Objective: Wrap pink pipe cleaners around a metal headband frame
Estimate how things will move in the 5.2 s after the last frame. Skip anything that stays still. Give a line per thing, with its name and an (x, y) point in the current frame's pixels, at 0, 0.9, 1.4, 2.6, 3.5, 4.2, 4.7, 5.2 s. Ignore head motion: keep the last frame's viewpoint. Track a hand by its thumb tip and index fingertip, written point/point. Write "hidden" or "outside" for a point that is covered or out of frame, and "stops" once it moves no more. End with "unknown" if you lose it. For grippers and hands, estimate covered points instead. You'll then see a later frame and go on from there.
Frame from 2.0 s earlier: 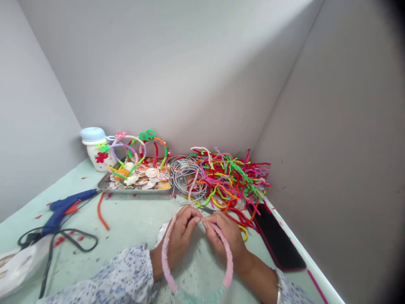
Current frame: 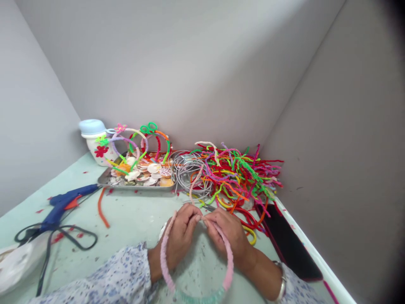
pink and mint fuzzy headband: (200, 299) (200, 300) (205, 298) (204, 302) (199, 303) (193, 302) (187, 300) (208, 282)
left hand: (199, 214)/(202, 222) (198, 215)/(200, 222) (199, 216)/(197, 205) (205, 219)/(203, 226) (206, 217)/(200, 227) (205, 215)/(201, 229) (204, 216)/(198, 229) (205, 220)/(203, 215)
right hand: (208, 221)/(205, 223) (208, 222)/(203, 221) (213, 217)/(211, 215) (211, 220)/(207, 221) (210, 221)/(206, 223) (209, 222)/(206, 224) (210, 224)/(205, 227) (212, 217)/(209, 217)

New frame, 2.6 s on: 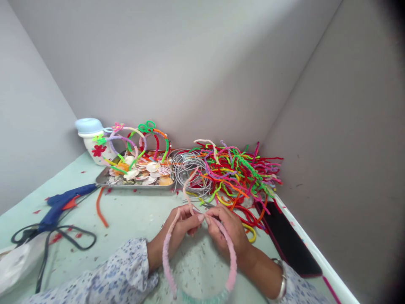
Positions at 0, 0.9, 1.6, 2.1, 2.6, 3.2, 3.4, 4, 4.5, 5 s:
pink and mint fuzzy headband: (204, 300) (199, 301) (193, 300) (187, 298) (208, 280) (222, 275) (223, 279) (222, 285) (217, 287) (212, 294)
left hand: (205, 217)/(203, 224) (205, 215)/(200, 225) (204, 213)/(200, 227) (204, 214)/(198, 227) (204, 218)/(203, 213) (204, 220)/(202, 218) (205, 221)/(201, 220) (205, 221)/(202, 222) (205, 220)/(201, 223) (204, 219)/(201, 225)
right hand: (210, 218)/(207, 219) (209, 219)/(205, 222) (209, 221)/(206, 222) (209, 222)/(205, 225) (212, 215)/(209, 216) (211, 217)/(209, 223) (211, 219)/(210, 224) (209, 221)/(209, 227) (210, 224)/(209, 231) (210, 225)/(208, 232)

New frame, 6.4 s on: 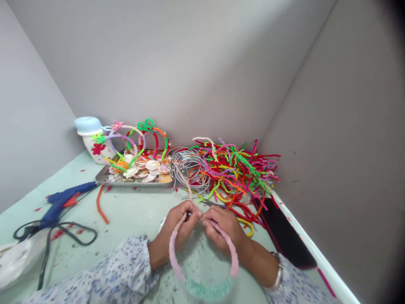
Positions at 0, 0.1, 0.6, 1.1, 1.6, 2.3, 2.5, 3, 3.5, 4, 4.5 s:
pink and mint fuzzy headband: (209, 291) (209, 292) (206, 292) (219, 288) (220, 289) (215, 300) (215, 300) (214, 299) (214, 296) (215, 291) (213, 290)
left hand: (200, 211)/(196, 219) (200, 212)/(196, 219) (199, 212)/(195, 220) (201, 215)/(204, 214) (203, 215)/(206, 212) (202, 213)/(204, 214) (202, 213)/(204, 214) (201, 213)/(202, 216) (201, 211)/(202, 217) (201, 212)/(200, 217) (200, 212)/(199, 218)

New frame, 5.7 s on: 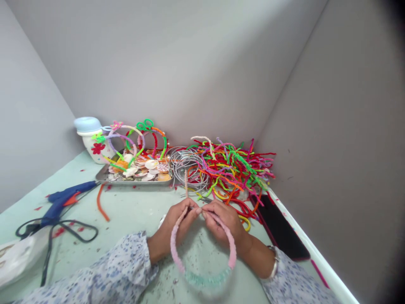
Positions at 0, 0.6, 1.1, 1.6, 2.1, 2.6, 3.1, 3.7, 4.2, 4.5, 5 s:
pink and mint fuzzy headband: (208, 280) (203, 270) (205, 273) (198, 284) (200, 284) (194, 285) (191, 285) (269, 227) (253, 185) (242, 184) (235, 182)
pale pink pipe cleaner: (186, 182) (186, 184) (186, 184) (186, 186) (187, 186) (188, 187) (187, 186) (190, 197) (174, 238) (173, 250) (169, 242)
left hand: (200, 208)/(198, 215) (202, 208)/(201, 209) (203, 209)/(200, 214) (202, 211)/(200, 217) (202, 209)/(200, 219) (201, 211)/(195, 222) (201, 209)/(197, 219) (208, 222)/(209, 230) (198, 208)/(197, 191) (200, 210)/(198, 199) (199, 209)/(200, 211)
right hand: (207, 214)/(202, 214) (207, 211)/(203, 211) (207, 215)/(201, 211) (208, 215)/(203, 217) (208, 212)/(204, 214) (208, 214)/(202, 215) (207, 214)/(202, 214) (218, 199)/(216, 206) (212, 199)/(212, 203) (206, 204)/(207, 210) (204, 210)/(204, 214)

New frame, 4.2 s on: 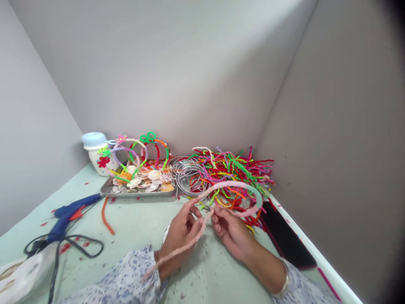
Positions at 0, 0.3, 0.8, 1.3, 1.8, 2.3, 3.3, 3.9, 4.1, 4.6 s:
pink and mint fuzzy headband: (254, 193) (244, 192) (236, 191) (230, 195) (225, 198) (233, 206) (227, 238) (222, 236) (217, 222) (214, 222)
pale pink pipe cleaner: (180, 249) (180, 262) (175, 254) (164, 242) (159, 240) (156, 243) (158, 251) (159, 249) (160, 247) (160, 245)
left hand: (202, 218)/(201, 200) (204, 220)/(202, 208) (204, 218)/(204, 220) (201, 218)/(204, 225) (201, 217)/(202, 226) (200, 217)/(203, 224) (199, 219)/(202, 228) (199, 216)/(201, 224) stops
right hand: (215, 208)/(216, 212) (210, 213)/(211, 220) (208, 219)/(208, 224) (206, 221)/(207, 226) (204, 222)/(205, 228) (204, 221)/(207, 227) (206, 225)/(208, 229) (206, 221)/(206, 227) (206, 221)/(206, 228) (208, 225)/(209, 230)

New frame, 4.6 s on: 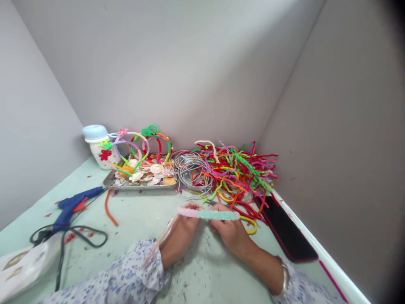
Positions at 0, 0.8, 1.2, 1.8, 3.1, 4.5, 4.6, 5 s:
pink and mint fuzzy headband: (217, 215) (217, 243) (207, 271) (241, 221) (254, 210) (217, 281) (215, 284) (236, 260)
pale pink pipe cleaner: (163, 236) (164, 242) (162, 243) (195, 243) (175, 202) (174, 197) (174, 197) (178, 197)
left hand: (201, 209)/(204, 216) (203, 210)/(205, 218) (204, 212)/(204, 221) (208, 210)/(204, 196) (189, 195)/(200, 206) (203, 215)/(201, 224) (203, 216)/(200, 225) (207, 211)/(206, 216)
right hand: (211, 218)/(212, 223) (209, 216)/(211, 222) (210, 220)/(210, 224) (215, 209)/(216, 215) (213, 217)/(216, 222) (209, 220)/(207, 224) (209, 221)/(207, 225) (210, 213)/(212, 218)

